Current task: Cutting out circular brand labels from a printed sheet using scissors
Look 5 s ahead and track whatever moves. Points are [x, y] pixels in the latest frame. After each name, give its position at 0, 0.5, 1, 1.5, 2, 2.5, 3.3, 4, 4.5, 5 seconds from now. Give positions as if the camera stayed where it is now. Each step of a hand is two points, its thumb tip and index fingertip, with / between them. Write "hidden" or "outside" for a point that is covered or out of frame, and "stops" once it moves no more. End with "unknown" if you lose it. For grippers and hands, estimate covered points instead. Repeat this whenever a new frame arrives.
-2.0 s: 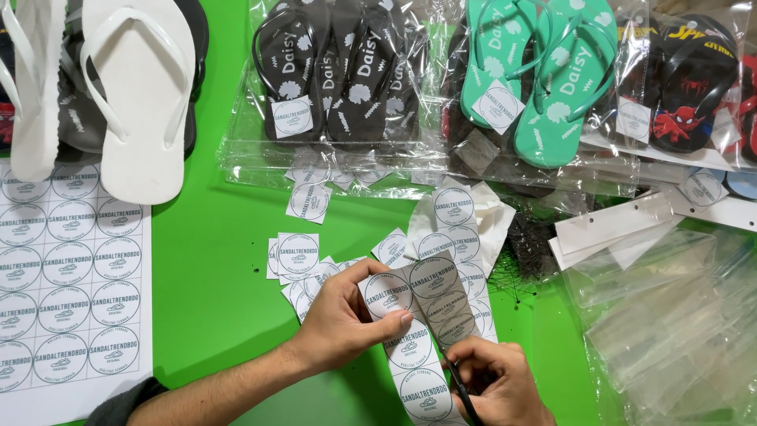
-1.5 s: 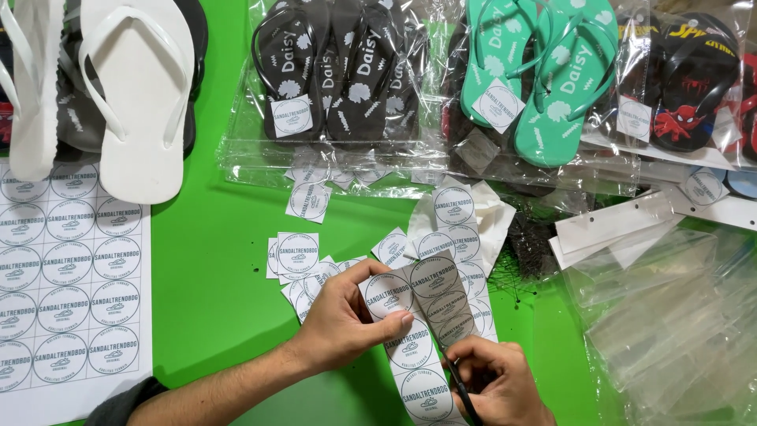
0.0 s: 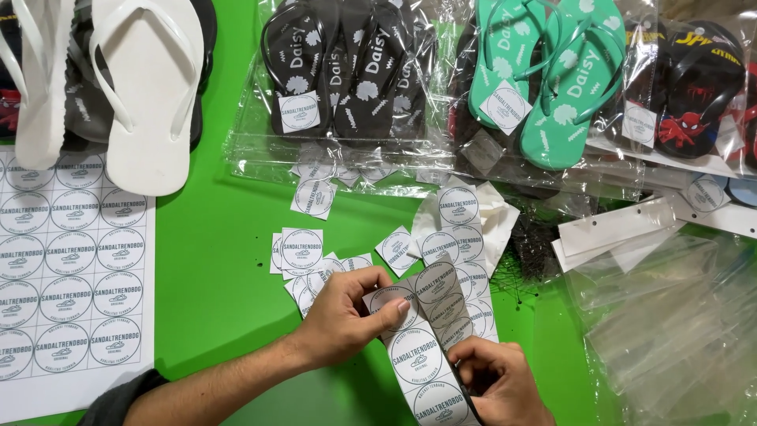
black-handled scissors: [459, 379] [457, 377] [457, 375] [456, 374] [456, 375] [456, 374] [453, 371] [452, 367] [457, 360] [469, 352]
left hand: [408, 307]/[388, 314] [407, 305]/[392, 313] [410, 309]/[390, 314] [411, 312]/[395, 318] [412, 315]/[396, 321] [413, 314]/[396, 320] [416, 321]/[399, 326] [417, 323]/[398, 328] [415, 317]/[397, 322] [399, 285]/[389, 292]
right hand: [435, 393]/[447, 367] [433, 394]/[442, 371] [434, 392]/[442, 371] [434, 392]/[446, 371] [435, 390]/[446, 370] [435, 391]/[445, 366] [437, 388]/[446, 367] [437, 386]/[446, 366] [449, 380]/[446, 358] [445, 385]/[456, 349]

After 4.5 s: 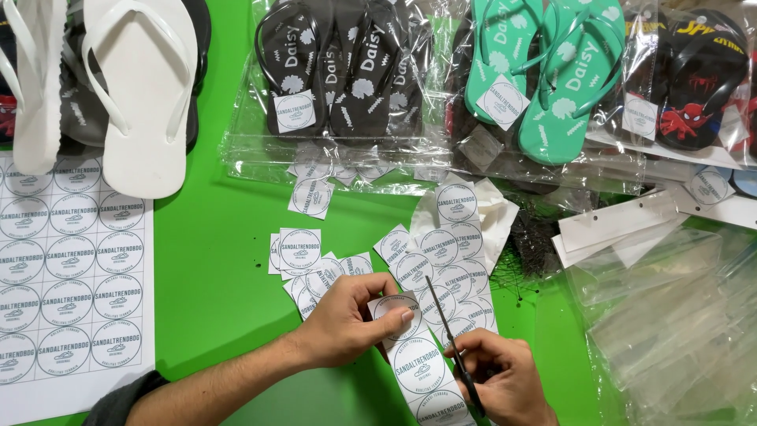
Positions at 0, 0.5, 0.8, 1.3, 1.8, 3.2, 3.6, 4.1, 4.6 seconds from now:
black-handled scissors: [458, 359] [469, 350] [476, 346] [457, 355] [443, 367] [441, 357] [427, 358] stops
strip of round brand labels: [420, 369] [418, 351] [419, 298] [433, 252] [435, 270] [412, 248] [410, 254] [412, 261] [418, 267]
left hand: [413, 316]/[395, 321] [397, 284]/[387, 292] [369, 253]/[367, 260] [371, 257]/[350, 233] [372, 261]/[376, 262] [373, 270]/[358, 260] [380, 279]/[362, 268] [387, 291]/[364, 283] [393, 292]/[364, 281]
right hand: [450, 378]/[447, 356] [445, 383]/[456, 347] [450, 374]/[461, 341] [438, 395]/[445, 354] [425, 418]/[438, 375] [429, 405]/[438, 366] [417, 400]/[423, 368] [410, 404]/[417, 361] [409, 402]/[417, 361]

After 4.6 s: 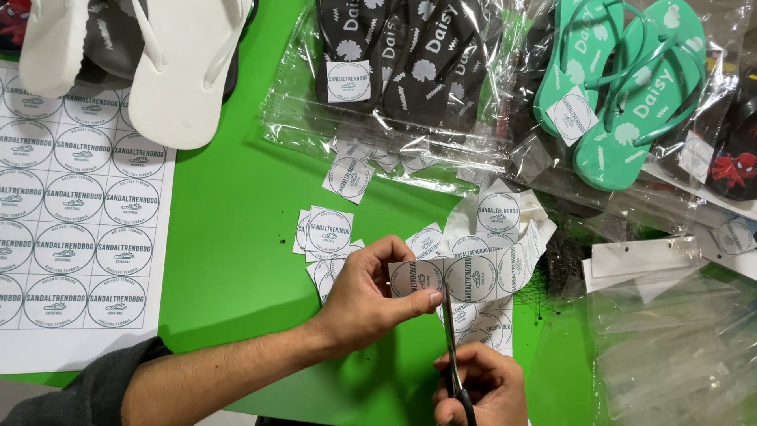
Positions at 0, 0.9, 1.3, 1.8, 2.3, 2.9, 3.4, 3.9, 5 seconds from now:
left hand: [440, 298]/[408, 281] [442, 296]/[407, 282] [443, 297]/[408, 283] [441, 298]/[406, 282] [440, 296]/[406, 280] [439, 294]/[405, 279] [440, 295]/[404, 279] [440, 295]/[413, 277] [432, 282]/[416, 274]

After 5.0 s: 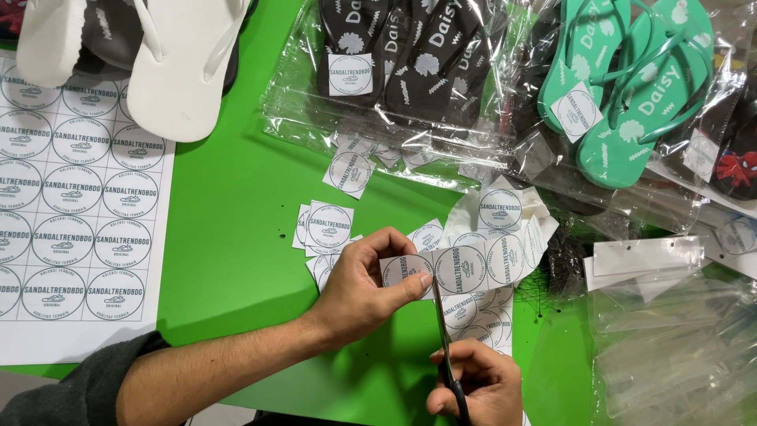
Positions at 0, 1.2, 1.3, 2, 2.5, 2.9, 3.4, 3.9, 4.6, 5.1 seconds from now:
strip of round brand labels: [464, 269] [466, 275] [466, 275] [467, 277] [469, 277] [470, 280] [471, 279] [474, 278] [487, 283] [492, 283]
left hand: [429, 278]/[413, 270] [430, 289]/[414, 275] [428, 287]/[414, 273] [425, 282]/[410, 288] [426, 283]/[411, 289] stops

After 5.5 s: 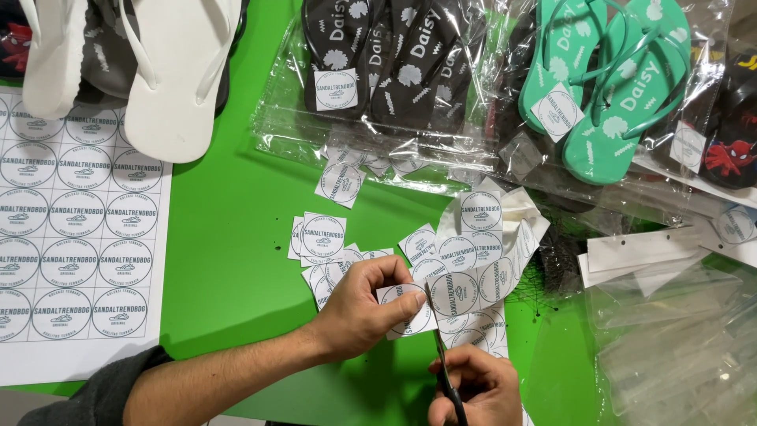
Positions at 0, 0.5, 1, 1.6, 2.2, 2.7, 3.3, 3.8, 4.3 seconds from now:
strip of round brand labels: [478, 286] [483, 290] [482, 287] [482, 287] [477, 266] [456, 251] [451, 251] [448, 247] [454, 257]
single square-cut brand label: [406, 309] [408, 310] [409, 312] [383, 276] [351, 268] hidden hidden hidden hidden
left hand: [422, 296]/[406, 301] [426, 299]/[408, 304] [428, 301]/[412, 305] [390, 278]/[404, 261] [423, 298]/[435, 294] [414, 272]/[406, 261] [406, 264]/[389, 224] [412, 269]/[398, 248] [420, 281]/[406, 263]

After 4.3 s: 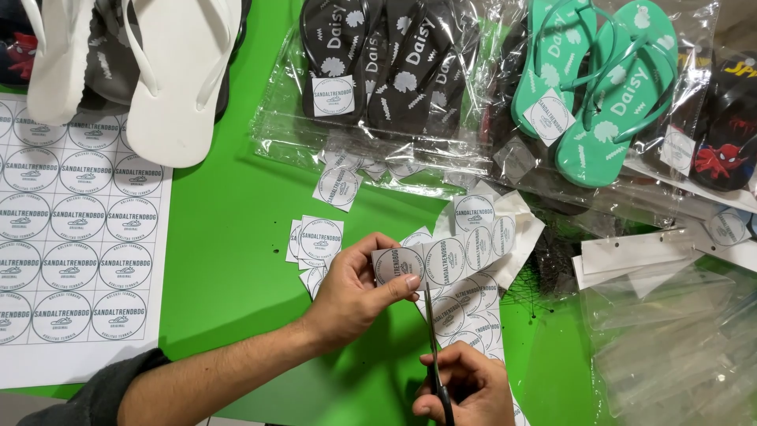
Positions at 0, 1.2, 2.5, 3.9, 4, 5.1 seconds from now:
strip of round brand labels: [450, 258] [452, 264] [450, 262] [445, 268] [445, 268] [448, 275]

